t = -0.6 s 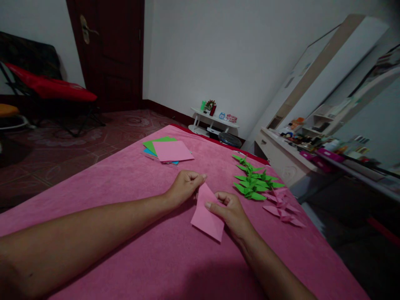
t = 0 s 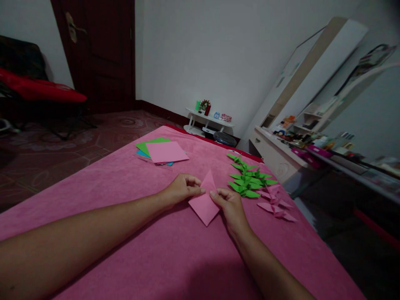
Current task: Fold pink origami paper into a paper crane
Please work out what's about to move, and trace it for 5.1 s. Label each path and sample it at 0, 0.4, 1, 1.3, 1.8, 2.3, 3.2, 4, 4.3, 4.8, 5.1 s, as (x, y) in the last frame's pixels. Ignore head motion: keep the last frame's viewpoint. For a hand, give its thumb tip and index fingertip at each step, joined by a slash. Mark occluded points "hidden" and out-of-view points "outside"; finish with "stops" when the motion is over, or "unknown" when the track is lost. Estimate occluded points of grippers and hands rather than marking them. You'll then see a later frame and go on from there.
partly folded pink origami paper: (206, 201) (203, 197) (202, 191) (202, 192) (206, 189) (206, 188) (213, 186) (207, 195) (208, 201) (208, 193) (208, 191)
left hand: (207, 192)/(203, 192) (205, 186)/(204, 185) (202, 181)/(201, 179) (202, 182)/(201, 179) (204, 188)/(203, 178) (202, 184)/(200, 174) (205, 182)/(206, 190) (202, 186)/(201, 189) (204, 187)/(201, 189) (198, 175)/(195, 185) (194, 171)/(198, 171)
right hand: (210, 193)/(209, 199) (210, 192)/(210, 200) (211, 193)/(210, 187) (211, 193)/(210, 188) (215, 190)/(214, 188) (214, 190)/(214, 189) (226, 196)/(218, 196) (215, 192)/(217, 197) (209, 194)/(211, 195) (214, 195)/(214, 188) (216, 194)/(217, 186)

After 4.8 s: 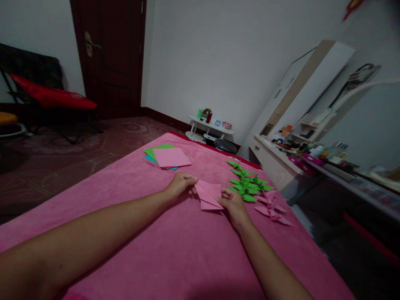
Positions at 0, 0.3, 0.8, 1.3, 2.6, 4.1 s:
partly folded pink origami paper: (209, 195) (209, 194) (213, 198) (209, 189) (196, 200) (197, 200)
left hand: (201, 179)/(198, 188) (197, 175)/(200, 175) (204, 210)/(212, 201) (207, 185)/(204, 187) (188, 200)/(192, 201) (191, 205)/(195, 195)
right hand: (215, 197)/(215, 191) (216, 197)/(217, 190) (216, 197)/(216, 192) (227, 185)/(224, 188) (205, 210)/(201, 208) (204, 204)/(206, 207)

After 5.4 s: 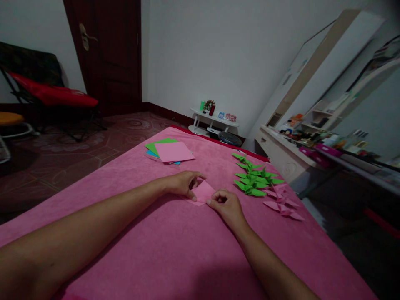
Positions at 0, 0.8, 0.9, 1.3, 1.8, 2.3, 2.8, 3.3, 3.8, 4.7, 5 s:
partly folded pink origami paper: (202, 193) (213, 185) (213, 185) (214, 187) (214, 187) (213, 184) (213, 183) (215, 185) (216, 186) (218, 183) (218, 183)
left hand: (197, 201)/(207, 179) (211, 188)/(204, 194) (212, 189)/(206, 194) (213, 190)/(208, 195) (214, 190)/(209, 195) (215, 186)/(213, 190) (215, 190)/(214, 184) (216, 191)/(216, 187) stops
right hand: (209, 201)/(213, 203) (222, 189)/(222, 193) (222, 189)/(223, 193) (224, 189)/(224, 194) (223, 189)/(222, 194) (220, 190)/(218, 192) (220, 188)/(220, 192) (222, 189)/(224, 194) (225, 188)/(227, 192) stops

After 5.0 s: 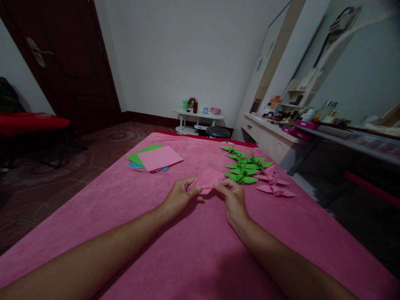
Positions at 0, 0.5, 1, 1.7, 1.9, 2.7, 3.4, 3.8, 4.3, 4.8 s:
partly folded pink origami paper: (207, 180) (205, 182) (205, 182) (204, 185) (204, 184) (206, 185) (208, 183) (201, 176) (192, 188) (191, 210)
left hand: (206, 188)/(209, 186) (206, 190)/(207, 188) (207, 190)/(208, 189) (207, 191)/(203, 194) (207, 192)/(202, 195) (208, 192)/(205, 196) (205, 191)/(202, 183) (195, 174)/(190, 174) (197, 179)/(193, 183) (199, 205)/(205, 190)
right hand: (216, 183)/(218, 187) (214, 184)/(217, 189) (214, 184)/(216, 189) (212, 186)/(220, 179) (209, 188)/(212, 181) (208, 188)/(208, 191) (217, 181)/(214, 190) (206, 187)/(206, 191) (214, 181)/(213, 179) (204, 197)/(206, 186)

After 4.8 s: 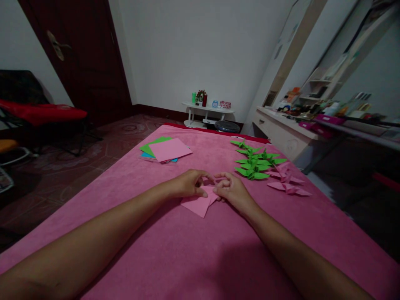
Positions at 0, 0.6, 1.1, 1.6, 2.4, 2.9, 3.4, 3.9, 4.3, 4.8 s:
partly folded pink origami paper: (201, 201) (205, 201) (213, 201) (210, 197) (208, 197) (207, 197) (205, 197) stops
left hand: (209, 196)/(215, 183) (212, 199)/(213, 185) (215, 211)/(211, 203) (208, 204)/(201, 209) (200, 200)/(202, 205) (200, 202)/(200, 208) (198, 203)/(197, 208) (195, 200)/(195, 206) (194, 202)/(197, 196) (195, 204)/(198, 198)
right hand: (214, 190)/(216, 179) (219, 194)/(214, 196) (221, 197)/(215, 201) (222, 197)/(213, 199) (216, 198)/(215, 199) (214, 198)/(213, 199) (211, 198)/(212, 198) stops

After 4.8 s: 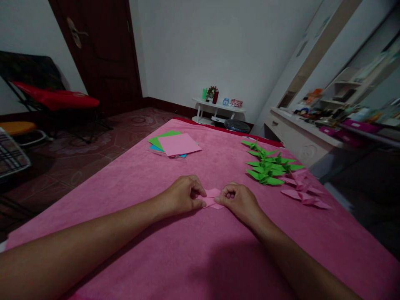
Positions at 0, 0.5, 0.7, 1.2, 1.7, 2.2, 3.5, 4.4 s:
partly folded pink origami paper: (211, 198) (211, 198) (212, 198) (213, 198) (214, 198) (214, 198) (221, 163) (218, 165)
left hand: (203, 204)/(206, 198) (207, 204)/(205, 197) (206, 199)/(205, 198) (204, 197)/(204, 199) (204, 198)/(204, 200) (205, 198)/(207, 188) (219, 156)/(222, 163) (221, 161)/(222, 167)
right hand: (217, 198)/(223, 201) (216, 198)/(223, 201) (216, 199)/(223, 201) (223, 199)/(222, 200) (224, 200)/(224, 193) (224, 201)/(224, 195) (219, 168)/(217, 171) (221, 170)/(217, 178)

